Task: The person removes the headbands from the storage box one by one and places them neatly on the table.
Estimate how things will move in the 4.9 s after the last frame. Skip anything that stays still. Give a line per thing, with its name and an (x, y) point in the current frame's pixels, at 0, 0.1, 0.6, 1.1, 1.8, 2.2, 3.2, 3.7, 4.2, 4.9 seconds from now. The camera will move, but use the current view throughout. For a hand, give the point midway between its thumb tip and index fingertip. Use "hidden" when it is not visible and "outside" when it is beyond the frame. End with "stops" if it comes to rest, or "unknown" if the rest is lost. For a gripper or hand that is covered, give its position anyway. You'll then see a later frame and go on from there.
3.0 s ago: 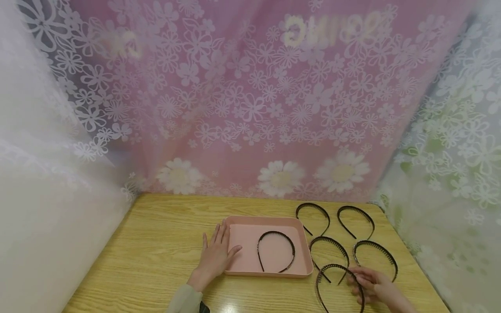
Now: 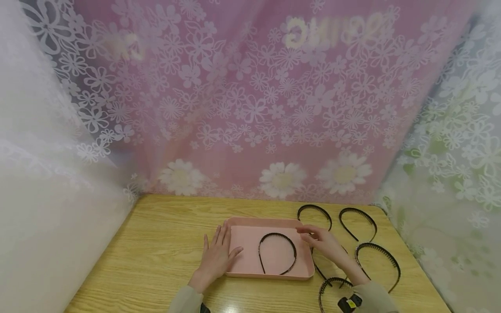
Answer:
dark patterned toothed headband: (277, 253) (277, 253) (277, 253) (277, 253) (272, 255) (275, 252) (276, 247) (282, 238) (294, 240) (315, 248)
right hand: (304, 230) (300, 230) (288, 228) (285, 233) (285, 243) (285, 236) (289, 225) (296, 216) (305, 217) (323, 222)

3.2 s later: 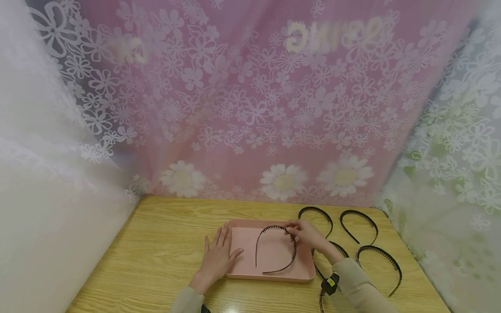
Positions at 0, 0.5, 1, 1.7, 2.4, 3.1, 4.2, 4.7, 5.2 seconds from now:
dark patterned toothed headband: (276, 249) (283, 239) (295, 242) (316, 250) (339, 255) (357, 260) (378, 286) (387, 298) (396, 299)
right hand: (290, 227) (297, 218) (306, 218) (324, 223) (345, 227) (361, 233) (378, 255) (383, 272) (391, 274)

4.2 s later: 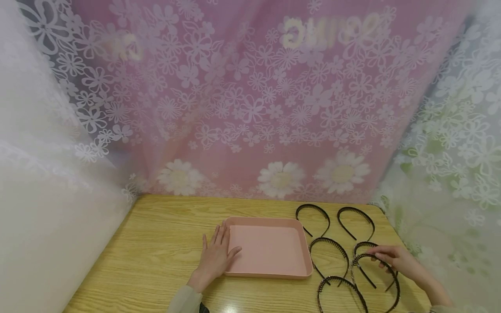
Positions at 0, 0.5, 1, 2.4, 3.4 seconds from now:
dark patterned toothed headband: (375, 282) (384, 294) (392, 295) (395, 303) (394, 307)
right hand: (375, 252) (380, 268) (387, 270) (391, 280) (379, 260)

